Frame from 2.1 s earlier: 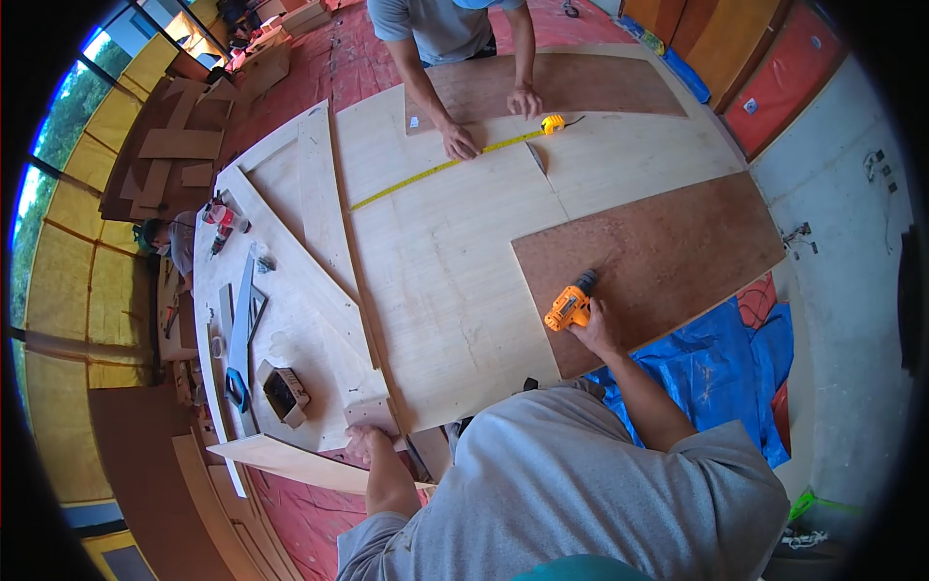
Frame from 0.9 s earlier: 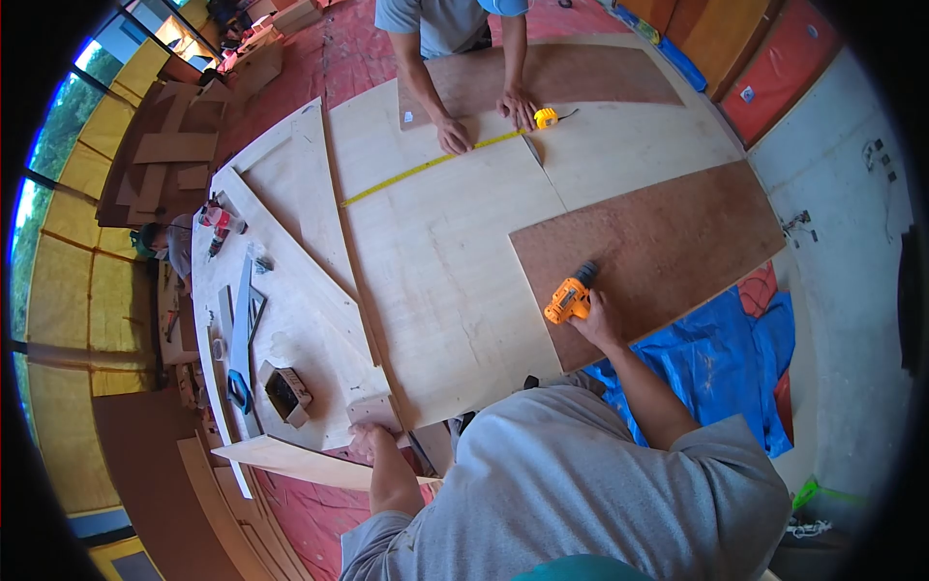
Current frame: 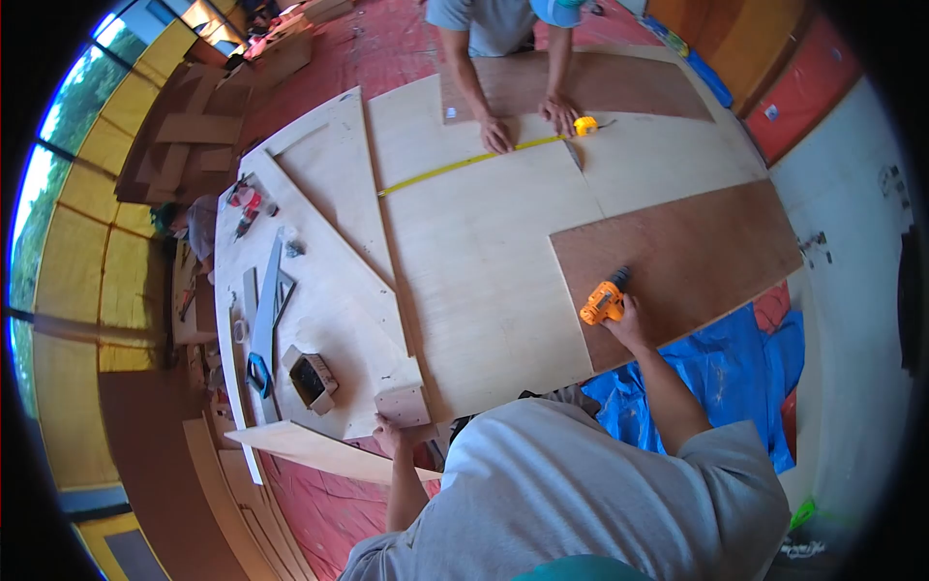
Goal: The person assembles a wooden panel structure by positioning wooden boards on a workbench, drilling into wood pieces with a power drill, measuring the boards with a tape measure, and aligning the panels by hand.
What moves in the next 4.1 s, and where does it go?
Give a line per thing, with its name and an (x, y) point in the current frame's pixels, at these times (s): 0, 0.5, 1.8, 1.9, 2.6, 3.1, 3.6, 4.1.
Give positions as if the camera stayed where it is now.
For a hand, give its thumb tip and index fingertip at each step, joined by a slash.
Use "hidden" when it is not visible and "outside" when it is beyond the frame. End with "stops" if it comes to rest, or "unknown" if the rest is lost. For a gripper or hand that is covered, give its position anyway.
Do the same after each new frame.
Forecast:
left hand: (377, 413)/(382, 426) (369, 391)/(363, 399) (366, 295)/(350, 306) (359, 277)/(338, 284) (351, 186)/(330, 194) (357, 186)/(333, 192) (376, 174)/(339, 172) (373, 175)/(341, 174)
right hand: (602, 319)/(623, 293) (602, 323)/(624, 290) (401, 275)/(411, 253) (422, 252)/(430, 229) (448, 226)/(451, 206) stops

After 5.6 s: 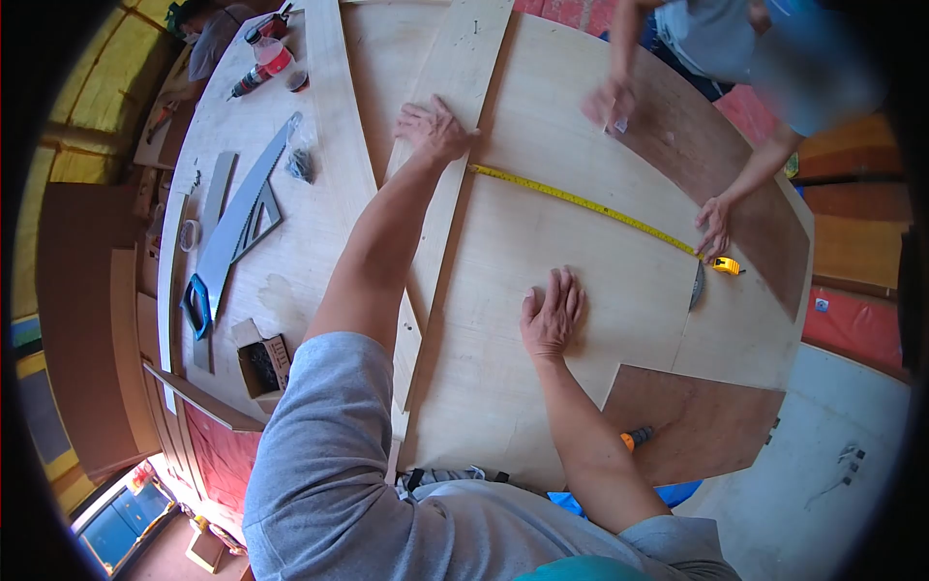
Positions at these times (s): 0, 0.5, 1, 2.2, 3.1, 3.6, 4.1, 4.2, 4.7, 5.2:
orange cordless drill: (631, 440) (631, 440) (631, 440) (597, 470) (382, 482) (364, 472) (362, 459) (362, 457) (352, 461) (356, 443)
left hand: (477, 133)/(430, 105) (477, 138)/(432, 101) (352, 410)/(335, 399) (366, 434)/(357, 423) (359, 434)/(354, 430) (360, 434)/(354, 430) (360, 434)/(354, 429) (361, 435)/(353, 428) (354, 436)/(350, 426) (351, 435)/(337, 421)
right hand: (532, 294)/(555, 272) (534, 295)/(558, 274) (537, 302)/(562, 281) (572, 479)/(585, 465) (380, 498)/(391, 490) (370, 493)/(381, 477) (368, 484)/(380, 465) (369, 482)/(381, 464) (359, 482)/(370, 465) (366, 467)/(376, 449)

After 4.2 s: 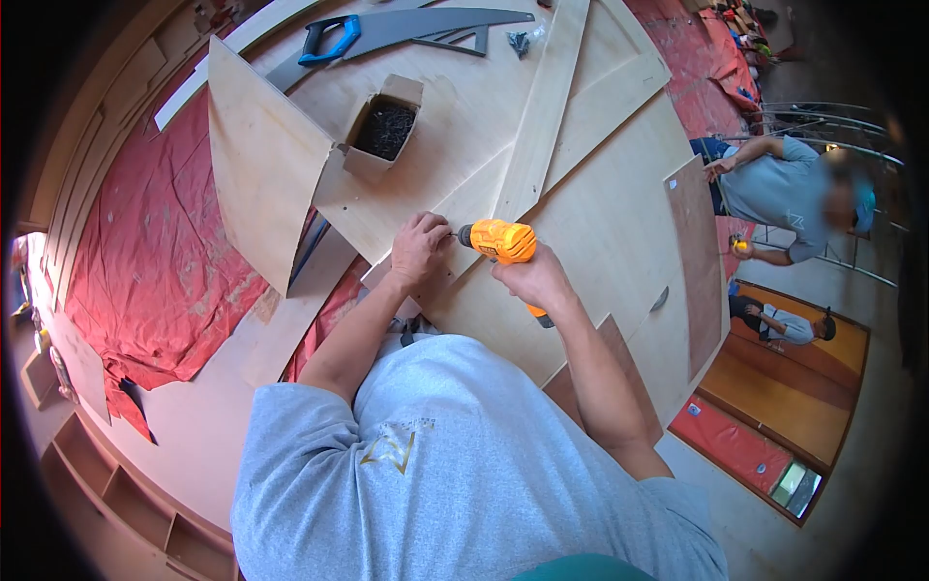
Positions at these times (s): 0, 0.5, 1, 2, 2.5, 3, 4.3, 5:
orange cordless drill: (502, 244) (494, 241) (492, 232) (667, 214) (708, 100) (694, 79) stops
left hand: (450, 242)/(448, 232) (440, 241)/(447, 228) (437, 238)/(445, 214) (522, 181)/(509, 154) stops
right hand: (501, 269)/(506, 262) (499, 261)/(502, 256) (496, 256)/(499, 249) (650, 224)/(648, 224) (693, 102)/(694, 102) (679, 82)/(682, 83) stops

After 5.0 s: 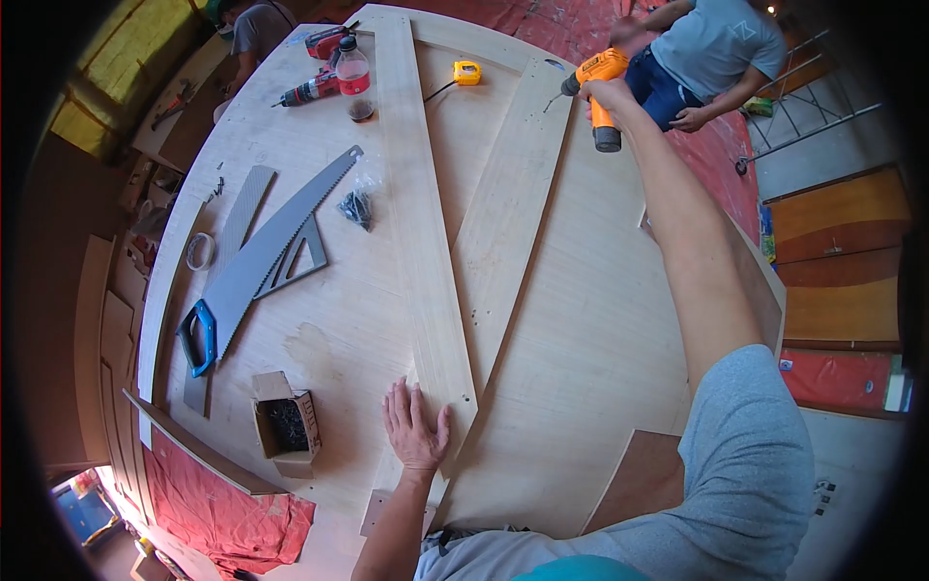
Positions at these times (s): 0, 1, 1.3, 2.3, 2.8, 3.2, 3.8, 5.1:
orange cordless drill: (599, 73) (591, 62) (595, 62) (584, 60) (583, 63) (583, 66) (475, 279) (339, 381)
right hand: (579, 93)/(586, 92) (579, 84)/(582, 84) (582, 82)/(586, 82) (580, 91)/(580, 87) (576, 94)/(578, 93) (575, 95)/(577, 91) (468, 315)/(468, 284) (557, 544)/(558, 537)

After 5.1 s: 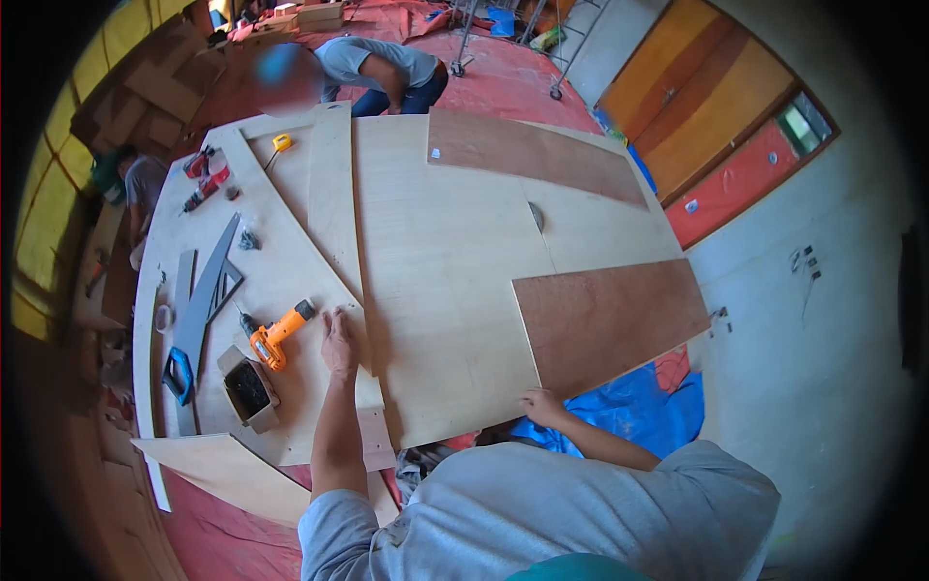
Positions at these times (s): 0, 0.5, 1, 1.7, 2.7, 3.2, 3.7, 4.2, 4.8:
brown plywood panel: (615, 322) (615, 322) (613, 320) (602, 313) (444, 342) (238, 414) (235, 430) (241, 371) (241, 371)
left hand: (345, 326)/(346, 314) (457, 359)/(450, 352) (548, 384)/(533, 394) (567, 380)/(556, 393) (400, 568)/(398, 562) outside outside (303, 535)/(311, 532) (440, 445)/(431, 446)
right hand: (519, 402)/(519, 398) (600, 383)/(591, 393) (617, 362)/(612, 371) (668, 355)/(656, 352) (578, 307)/(560, 292) (297, 341)/(295, 340) (389, 411)/(391, 415) (462, 414)/(460, 418) (521, 421)/(518, 424)

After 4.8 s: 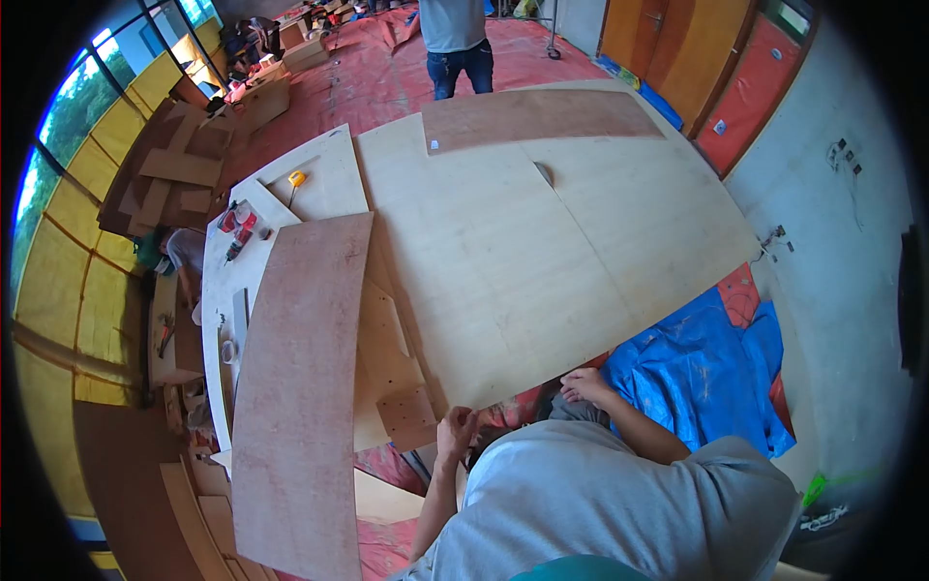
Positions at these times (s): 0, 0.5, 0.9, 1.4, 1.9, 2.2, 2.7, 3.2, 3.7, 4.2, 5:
left hand: (475, 411)/(470, 414) (488, 393)/(472, 395) stops
right hand: (561, 377)/(561, 382) (628, 293)/(627, 300) (641, 278)/(641, 296) stops

